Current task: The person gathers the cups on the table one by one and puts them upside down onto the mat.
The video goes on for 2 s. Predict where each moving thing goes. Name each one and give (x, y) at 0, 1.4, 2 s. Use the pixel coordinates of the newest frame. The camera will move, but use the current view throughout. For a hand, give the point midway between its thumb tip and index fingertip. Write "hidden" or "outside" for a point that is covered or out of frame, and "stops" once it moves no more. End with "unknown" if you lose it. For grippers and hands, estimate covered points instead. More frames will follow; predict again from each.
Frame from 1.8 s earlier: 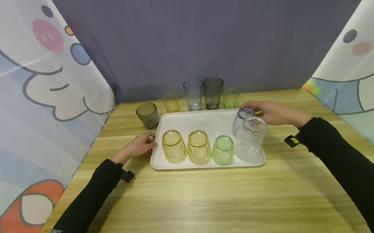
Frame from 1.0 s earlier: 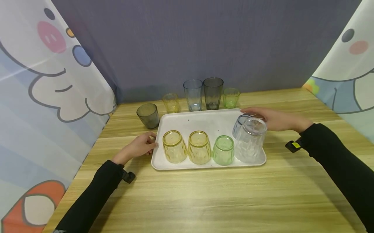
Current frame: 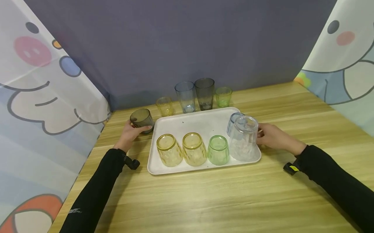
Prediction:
short smoky gray glass: (143, 121) (153, 117) (165, 112)
left hand: (139, 122) (148, 117) (160, 114)
right hand: (252, 136) (253, 138) (264, 99)

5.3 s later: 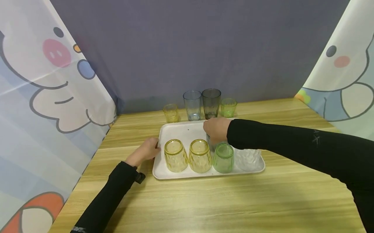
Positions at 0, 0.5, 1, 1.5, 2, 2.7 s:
left hand: (157, 151) (157, 151) (157, 151) (163, 116) (172, 110) (171, 109)
right hand: (211, 135) (215, 136) (216, 138) (214, 131) (230, 128) (236, 118)

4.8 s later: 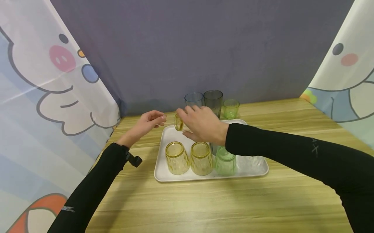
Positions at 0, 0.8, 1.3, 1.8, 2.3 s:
small yellow glass: (181, 121) (185, 118) (190, 130) (193, 135) (197, 137)
left hand: (164, 120) (161, 142) stops
right hand: (180, 124) (181, 119) (186, 129) (187, 131) (188, 131)

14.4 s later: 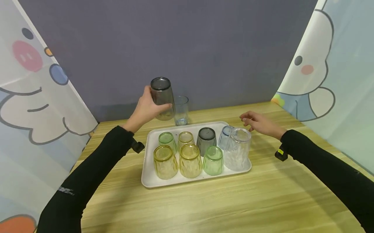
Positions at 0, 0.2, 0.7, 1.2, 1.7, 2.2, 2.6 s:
tall smoky gray glass: (162, 98) (157, 103) (155, 118) (158, 124) (158, 125) stops
left hand: (162, 97) (155, 100) (153, 116) (156, 122) (156, 121) (151, 111) (170, 98)
right hand: (244, 118) (242, 128) (240, 135) stops

